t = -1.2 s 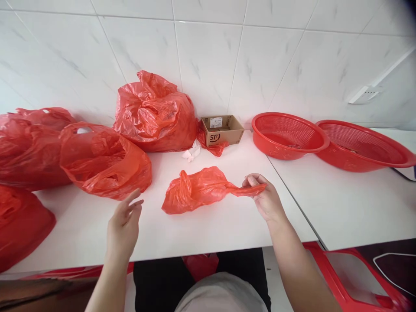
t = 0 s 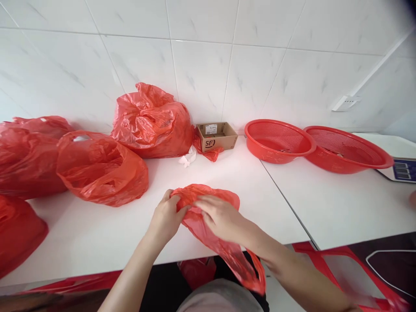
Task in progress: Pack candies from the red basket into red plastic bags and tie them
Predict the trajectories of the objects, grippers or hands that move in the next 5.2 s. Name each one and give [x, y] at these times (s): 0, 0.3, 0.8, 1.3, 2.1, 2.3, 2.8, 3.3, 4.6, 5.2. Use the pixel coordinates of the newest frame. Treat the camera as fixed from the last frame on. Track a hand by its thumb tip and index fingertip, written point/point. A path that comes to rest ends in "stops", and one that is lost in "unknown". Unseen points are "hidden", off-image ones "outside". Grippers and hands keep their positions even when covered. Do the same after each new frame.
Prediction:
small red plastic bag: [211, 221] [198, 203] [210, 217] [204, 226] [215, 229] [218, 230] [215, 214] [214, 214] [209, 210] [209, 210]
red plastic basket: [278, 141] [278, 141] [278, 141] [285, 149] [266, 162] [260, 162] stops
handful of red wrapped candies: hidden hidden hidden hidden [259, 176] [259, 178] [248, 174] [255, 176] [215, 204] [215, 204]
handful of dark red wrapped candies: hidden hidden hidden hidden [244, 173] [244, 173] [244, 173] [244, 173] [234, 168] [241, 162]
left hand: [186, 204]/[183, 210] [173, 216]/[167, 185] [180, 229]/[177, 195] [178, 222]/[176, 203] unknown
right hand: [208, 213]/[193, 203] [232, 202]/[221, 178] [243, 199]/[228, 184] [272, 166]/[269, 158] [267, 188]/[257, 171] [265, 185]/[257, 180] [243, 176]/[244, 175] [249, 183]/[254, 181] [238, 183]/[231, 162] [243, 168]/[238, 164]

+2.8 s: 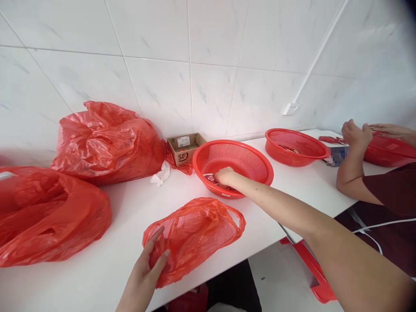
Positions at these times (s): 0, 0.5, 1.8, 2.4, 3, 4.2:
small red plastic bag: [193, 236] [192, 236] [185, 233] [185, 234] [187, 235] [185, 238]
handful of red wrapped candies: [224, 183] [230, 184] [192, 225] stops
handful of dark red wrapped candies: [209, 177] [209, 177] [211, 179] [216, 172] [176, 246] [176, 246]
left hand: [167, 243]/[163, 228] [169, 245]/[159, 224] [166, 252]/[161, 230] [165, 251]/[158, 229] [165, 247]/[152, 224] [165, 252]/[152, 230]
right hand: [219, 186]/[220, 184] [226, 192]/[230, 189] [216, 194]/[207, 173] [218, 178]/[213, 174] [190, 201]/[183, 185] [216, 194]/[213, 192]

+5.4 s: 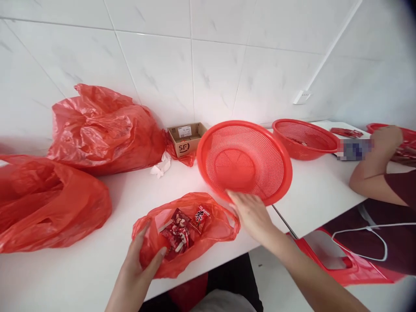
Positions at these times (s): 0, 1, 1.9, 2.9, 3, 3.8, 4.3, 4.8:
small red plastic bag: [185, 232] [175, 242] [139, 236] [148, 219] [154, 217] [157, 220] [174, 228] [175, 228]
left hand: [162, 241]/[153, 220] [145, 270]/[122, 241] [64, 172]/[81, 149] [133, 202]/[144, 199] [122, 197]/[140, 187] [126, 227]/[141, 216] [156, 222]/[161, 210] [156, 226]/[162, 212]
right hand: [235, 200]/[226, 190] [220, 224]/[211, 204] [178, 136]/[171, 130] [142, 175]/[128, 175] [141, 182]/[127, 180] [163, 166]/[171, 172] [171, 198]/[175, 199] [177, 198]/[179, 202]

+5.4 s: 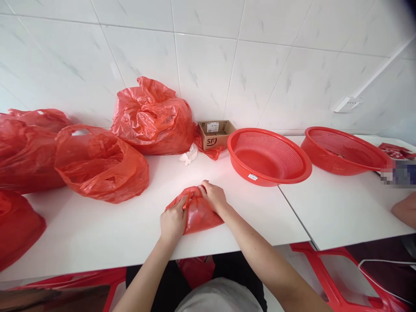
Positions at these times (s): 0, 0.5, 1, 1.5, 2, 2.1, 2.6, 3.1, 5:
left hand: [182, 207]/[187, 196] [185, 204]/[185, 202] [185, 203]/[185, 204] [187, 203]/[188, 205] [177, 189]/[189, 192] [190, 189]/[197, 189] [195, 185]/[199, 192] [195, 206]/[195, 200] unknown
right hand: [200, 187]/[201, 190] [199, 189]/[202, 191] [199, 190]/[201, 192] [199, 190]/[202, 192] [198, 173]/[198, 174] [191, 176]/[190, 176] [198, 172]/[193, 162] [206, 198]/[198, 185] [207, 209]/[207, 212]

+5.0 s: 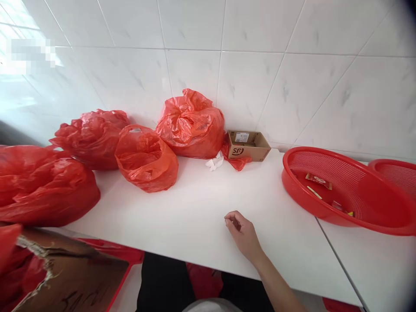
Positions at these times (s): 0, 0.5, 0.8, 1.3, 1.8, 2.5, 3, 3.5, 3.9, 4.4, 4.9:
small red plastic bag: hidden hidden [147, 154] [100, 109] [212, 202] [225, 208] [245, 219] [227, 221] [230, 237] [237, 250] [232, 248]
red plastic basket: [344, 189] [344, 189] [344, 189] [344, 189] [344, 189] [344, 189] [344, 189] [344, 189] [329, 192] [295, 196] [295, 193]
maroon and red-gold candy packets: hidden hidden hidden hidden hidden hidden hidden hidden [289, 185] [263, 185] [264, 182]
right hand: [227, 220]/[226, 224] [225, 222]/[224, 224] [226, 223]/[224, 226] [225, 222]/[223, 225] [235, 199]/[232, 197] [256, 206]/[251, 201] [240, 218]/[225, 210] [286, 203]/[273, 185] [275, 202]/[274, 181] [254, 201]/[255, 178] [269, 192]/[260, 176]

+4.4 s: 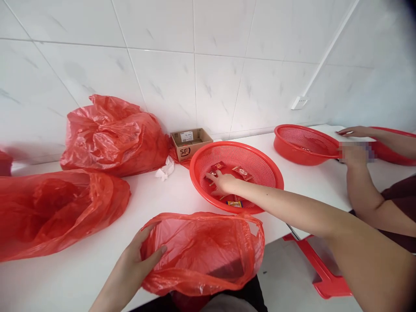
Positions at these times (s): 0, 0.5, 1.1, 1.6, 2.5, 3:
small red plastic bag: [203, 252] [198, 253] [198, 247] [174, 244] stops
maroon and red-gold candy packets: [214, 177] [215, 173] [204, 174] [182, 234] stops
left hand: [166, 240]/[160, 221] [161, 244]/[155, 226] [161, 239]/[151, 220] [147, 252]/[132, 226] [146, 269]/[144, 242] [137, 277]/[127, 246]
right hand: [211, 195]/[207, 174] [221, 181]/[211, 169] [200, 175]/[197, 169] [193, 233]/[177, 224] [240, 204]/[233, 195] [235, 203]/[233, 199]

